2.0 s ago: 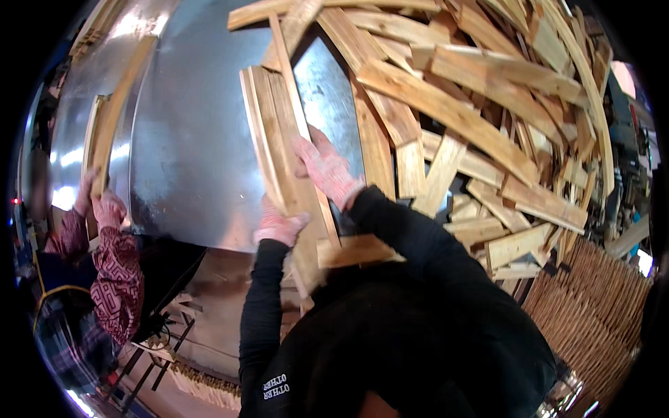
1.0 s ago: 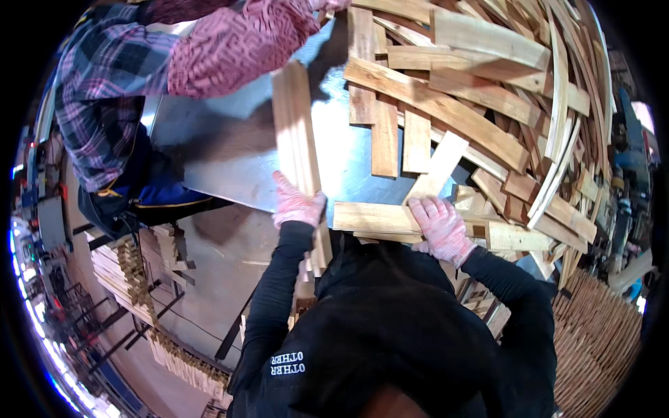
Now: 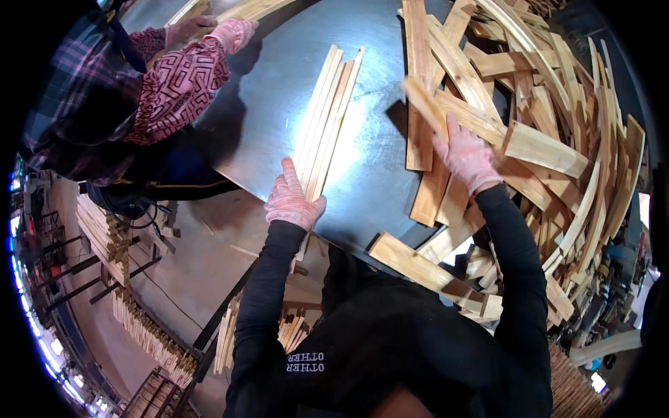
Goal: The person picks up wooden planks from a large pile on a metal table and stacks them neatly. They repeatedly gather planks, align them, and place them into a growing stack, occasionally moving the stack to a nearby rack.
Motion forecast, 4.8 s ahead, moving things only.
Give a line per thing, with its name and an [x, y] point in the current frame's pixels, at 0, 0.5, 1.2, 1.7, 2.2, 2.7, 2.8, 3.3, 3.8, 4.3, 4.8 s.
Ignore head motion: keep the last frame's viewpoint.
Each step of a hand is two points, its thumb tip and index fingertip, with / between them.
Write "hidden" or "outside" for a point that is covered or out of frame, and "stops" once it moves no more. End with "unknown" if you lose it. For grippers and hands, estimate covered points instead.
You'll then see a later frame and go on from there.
bundle of pale wooden planks: [319, 131] [317, 134] [308, 136] [313, 137] [307, 143] [304, 154] stops
pale wooden plank: [337, 125] [339, 125] [333, 142] hidden hidden hidden hidden hidden hidden hidden hidden
light brown wooden plank: [418, 73] [416, 67] [351, 146] [342, 149] hidden hidden hidden hidden hidden hidden hidden
yellowish wooden plank: [423, 270] [423, 270] [423, 270] [463, 173] [339, 139] [337, 159] [337, 159] [337, 159] [337, 159] [337, 159] hidden
reddish wooden plank: [431, 188] [431, 188] [431, 188] [431, 188] [431, 188] [428, 161] [407, 176] [395, 143] [363, 176] [369, 162] [353, 140]
knotty pale plank: [470, 171] [470, 171] [470, 171] [470, 171] [470, 171] [470, 171] [470, 171] [409, 202] [387, 200] [385, 169] [368, 144]
cream wooden plank: [478, 223] [478, 223] [478, 223] [478, 223] [478, 223] [478, 223] [478, 223] [478, 223] [402, 211] [394, 169] [377, 147]
long golden plank: [476, 125] [480, 123] [480, 123] [480, 123] [480, 123] [480, 123] [480, 123] [480, 123] [480, 123] [462, 87] [422, 140]
left hand: [322, 200]/[281, 161] [323, 206]/[283, 167] [318, 216]/[284, 164] [321, 206]/[285, 157] [328, 222]/[289, 177] [398, 190]/[386, 173] [406, 185]/[408, 185] [401, 207]/[397, 195] [384, 220]/[352, 192] [381, 238]/[350, 200] [359, 226]/[331, 190]
right hand: [436, 138]/[449, 116] [396, 123]/[429, 103] [348, 261]/[326, 240] [456, 257]/[466, 214] [355, 159]/[377, 141] [427, 169]/[443, 154] [421, 191]/[438, 170] [400, 259]/[418, 231] [388, 233]/[396, 223] [461, 119]/[485, 99] [408, 132]/[443, 113]

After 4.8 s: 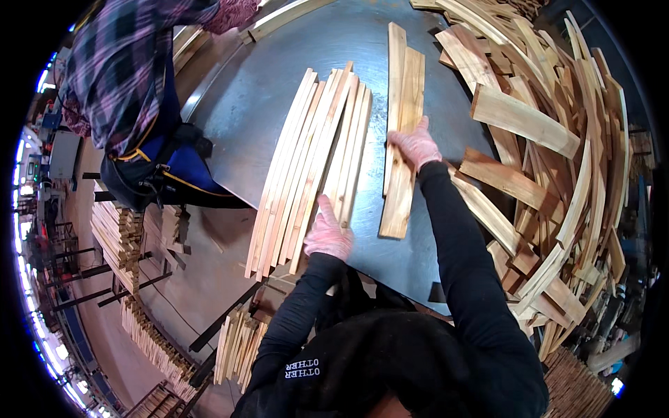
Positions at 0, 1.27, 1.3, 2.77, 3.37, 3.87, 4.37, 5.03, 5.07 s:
bundle of pale wooden planks: [296, 162] [296, 162] [296, 162] [293, 179] [228, 76] stops
reddish wooden plank: [339, 152] [329, 180] [329, 180] hidden hidden hidden hidden hidden hidden
knotty pale plank: [349, 152] [339, 181] [339, 181] hidden hidden hidden hidden hidden hidden
cream wooden plank: [359, 155] [349, 180] [349, 180] hidden hidden hidden hidden hidden hidden
long golden plank: [406, 146] [380, 173] [380, 175] [337, 170] [351, 180] hidden hidden hidden hidden
pale wooden slat: [395, 99] [358, 164] [358, 166] hidden hidden hidden hidden hidden hidden
long yellowish slat: hidden hidden hidden [241, 140] [234, 133] [239, 124] hidden hidden hidden
broad knotty plank: hidden hidden hidden [297, 173] [356, 160] [391, 132] [324, 117] hidden hidden
pair of pale planks: [486, 214] [486, 214] [486, 214] [486, 214] [486, 214] hidden hidden [500, 226] [484, 212]
left hand: [346, 231]/[317, 196] [338, 263]/[332, 241] [329, 269]/[323, 247] [274, 279]/[244, 273] [217, 195]/[212, 195] [222, 189]/[219, 189] [220, 225]/[203, 221] [286, 227]/[273, 211] [308, 234]/[301, 215]
right hand: [389, 139]/[424, 119] [368, 167]/[381, 165] [367, 167]/[380, 167] [324, 59]/[331, 42] [356, 130]/[370, 126] [392, 108]/[398, 109] [325, 83]/[333, 95] [459, 207]/[468, 194] [444, 200]/[453, 191]

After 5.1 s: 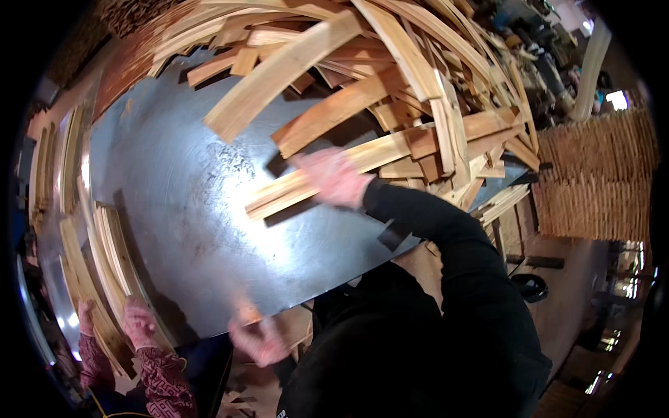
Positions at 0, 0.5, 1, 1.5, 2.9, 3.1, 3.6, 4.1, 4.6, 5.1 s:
pair of pale planks: [334, 175] [335, 218] [414, 207] [327, 204] [268, 226] [264, 221] [262, 220] [262, 220] [244, 210] [226, 216]
narrow pale planks: [450, 131] [480, 110] [479, 167] [363, 223] [277, 231] [267, 221] [261, 227] [261, 227] [262, 210] [237, 211]
golden knotty plank: hidden [546, 145] [546, 145] [440, 150] [276, 194] [281, 195] [214, 242] [181, 203] hidden hidden
tan wooden slat: hidden [334, 108] [334, 108] [334, 108] [334, 108] [334, 108] [334, 108] [341, 103] [281, 174] [245, 208]
broad golden plank: hidden hidden hidden hidden hidden hidden hidden [353, 36] [353, 36] [335, 32]
left hand: [266, 304]/[248, 297] [339, 214]/[323, 195] [395, 220]/[400, 189] [319, 211]/[315, 206] [310, 241]/[263, 240] [316, 252]/[263, 248] [192, 292]/[178, 297] [232, 299]/[211, 297] [306, 271]/[257, 271] [280, 281]/[234, 277]
right hand: [322, 182]/[321, 167] [448, 138]/[465, 109] [468, 251]/[460, 214] [494, 167]/[482, 132] [294, 232]/[296, 220] [304, 230]/[311, 221] [217, 284]/[223, 247] [323, 123]/[294, 104] [266, 180]/[270, 172] [378, 106]/[386, 59]

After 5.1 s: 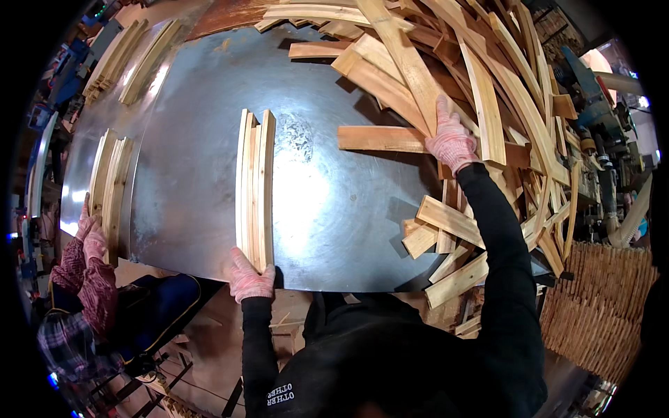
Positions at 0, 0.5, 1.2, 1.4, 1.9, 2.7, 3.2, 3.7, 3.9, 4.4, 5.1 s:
pair of pale planks: [247, 188] [167, 158] [167, 158] [167, 158] hidden hidden hidden hidden hidden hidden hidden
broad golden plank: [406, 57] [338, 181] [301, 189] [255, 177] [229, 197] [171, 148] [178, 165] stops
orange-tan plank: hidden [368, 112] [309, 196] [264, 177] [275, 198] [275, 198] [276, 195] [298, 200] [301, 211] [286, 213] hidden
reddish brown plank: [408, 140] [408, 140] [403, 144] [408, 140] [357, 119] hidden hidden hidden hidden hidden hidden
streaked tan plank: hidden hidden hidden hidden hidden [384, 101] [350, 114] [306, 197] [292, 194] [276, 197] hidden
pinkish wooden plank: hidden hidden hidden hidden hidden hidden hidden [305, 150] [314, 163] [310, 181] [291, 174]
left hand: [271, 266]/[231, 244] [350, 247]/[348, 229] [312, 238]/[307, 231] [278, 251]/[241, 234] [234, 258]/[232, 247] [188, 212]/[166, 200] [284, 221]/[264, 201] [308, 212]/[307, 206] [301, 211]/[304, 202] [283, 205]/[277, 192] [257, 181]/[253, 175]
right hand: [422, 142]/[446, 99] [396, 152]/[365, 150] [443, 154]/[442, 120] [451, 146]/[452, 108] [413, 179]/[409, 153] [414, 131]/[428, 112] [426, 118]/[418, 124] [306, 175]/[320, 170] [312, 194]/[324, 182] [324, 196]/[313, 194] [294, 206]/[299, 199]

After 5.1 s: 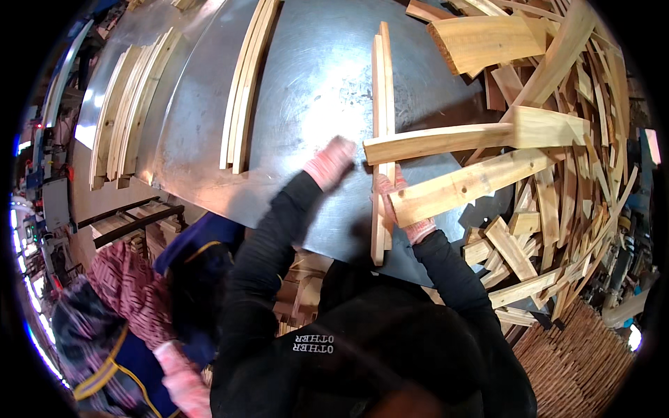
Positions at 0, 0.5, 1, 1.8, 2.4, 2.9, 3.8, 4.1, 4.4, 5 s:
pinkish wooden plank: [383, 141] [357, 162] [296, 139] [279, 158] [313, 149] [291, 140] [299, 167] [299, 167] [299, 167] hidden
pale plank with dark knots: [470, 183] [470, 183] [507, 212] [306, 165] [323, 157] [302, 146] [311, 167] [311, 167] [311, 167] hidden
long tan plank: [450, 138] [450, 138] [450, 138] [450, 138] [428, 54] [313, 149] [323, 168] [323, 168] [323, 168] hidden
orange wooden plank: hidden hidden hidden [434, 156] [434, 156] [442, 153] [261, 139] [242, 145] [258, 158] [259, 139]
thick pale plank: hidden hidden hidden hidden [511, 128] [511, 128] [503, 119] [420, 129] [353, 162] [341, 158]
left hand: [345, 138]/[336, 126] [359, 209]/[368, 192] [318, 197]/[311, 180] [311, 213]/[297, 198] [338, 217]/[291, 188] [319, 204]/[270, 172] [271, 237]/[256, 213] [251, 217]/[234, 203] [278, 227]/[239, 210] [274, 224]/[248, 195]
right hand: [378, 180]/[381, 171] [393, 209]/[391, 198] [409, 226]/[409, 202] [447, 166]/[447, 138] [395, 67]/[402, 69] [339, 198]/[338, 173] [525, 176]/[536, 143] [467, 181]/[467, 146] [342, 153]/[358, 149] [337, 161]/[351, 155]

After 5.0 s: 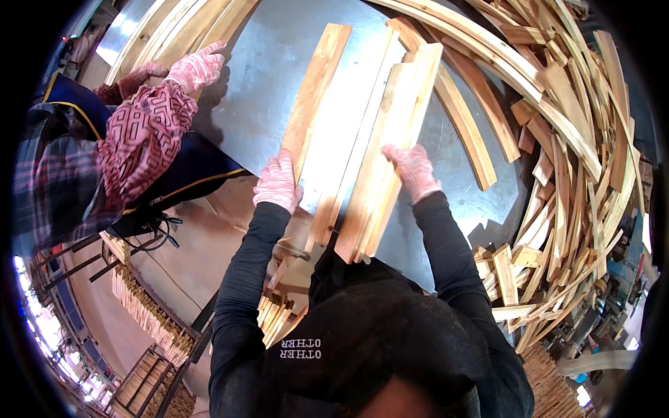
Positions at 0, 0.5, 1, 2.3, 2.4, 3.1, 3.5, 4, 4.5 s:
orange wooden plank: [314, 99] [432, 160] hidden hidden hidden hidden hidden hidden hidden
thick pale plank: [397, 146] [457, 177] [449, 186] hidden hidden hidden hidden hidden hidden
brown wooden plank: [460, 115] [460, 115] [460, 115] [460, 115] [460, 115] [460, 115] [460, 115] [460, 115] [451, 78]
brown wooden slat: [489, 104] [489, 104] [489, 104] [489, 104] [489, 104] [489, 104] [489, 104] [489, 104] [485, 86]
pair of cream and tan planks: hidden hidden hidden [472, 10] [487, 20] [459, 106] [437, 173] [336, 123] [335, 8]
streaked wooden slat: hidden hidden hidden hidden hidden hidden hidden [512, 69] [467, 86]
left hand: [299, 190]/[281, 152] [414, 249]/[395, 202] [353, 222]/[355, 189] [362, 202]/[337, 159] [373, 201]/[346, 157] [436, 193]/[436, 185] [428, 224]/[432, 206] [345, 151]/[343, 140] [343, 39]/[334, 36]
right hand: [387, 148]/[397, 147] [434, 182]/[442, 178] [440, 189]/[441, 186] [500, 72]/[497, 57] [503, 76]/[495, 63] [445, 155]/[462, 145] [504, 154]/[523, 133] [547, 121]/[555, 100] [468, 163]/[497, 140]

